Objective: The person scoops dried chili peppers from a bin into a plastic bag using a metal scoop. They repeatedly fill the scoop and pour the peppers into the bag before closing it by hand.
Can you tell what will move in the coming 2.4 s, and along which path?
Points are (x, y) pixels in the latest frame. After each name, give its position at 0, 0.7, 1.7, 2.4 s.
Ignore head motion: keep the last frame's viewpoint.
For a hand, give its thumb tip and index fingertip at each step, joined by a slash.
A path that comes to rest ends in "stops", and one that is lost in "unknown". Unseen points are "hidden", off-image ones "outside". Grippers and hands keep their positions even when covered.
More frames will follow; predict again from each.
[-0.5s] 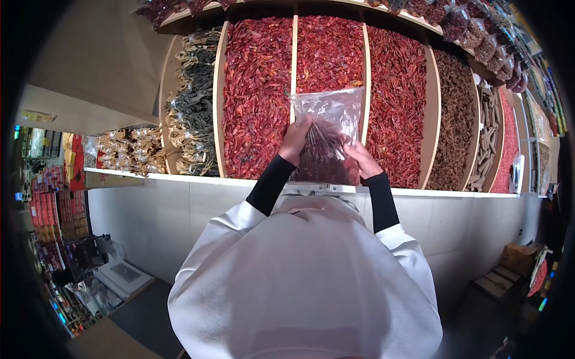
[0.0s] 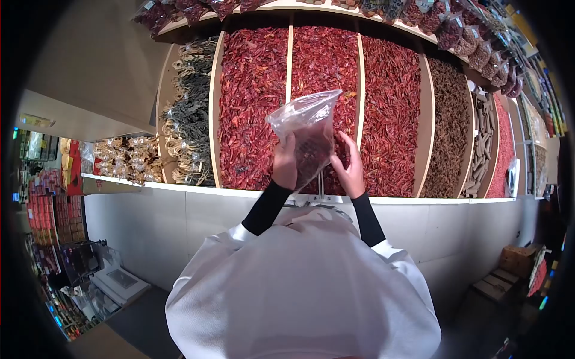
clear plastic bag of dried chili peppers: (308, 136) (315, 142) (326, 145) (328, 145)
left hand: (292, 134)/(305, 129) (328, 172)/(325, 161) (309, 162)/(296, 143) (310, 152)/(311, 140)
right hand: (331, 157)/(344, 135) (311, 170)/(317, 151) (342, 137)/(328, 139) (348, 139)/(338, 133)

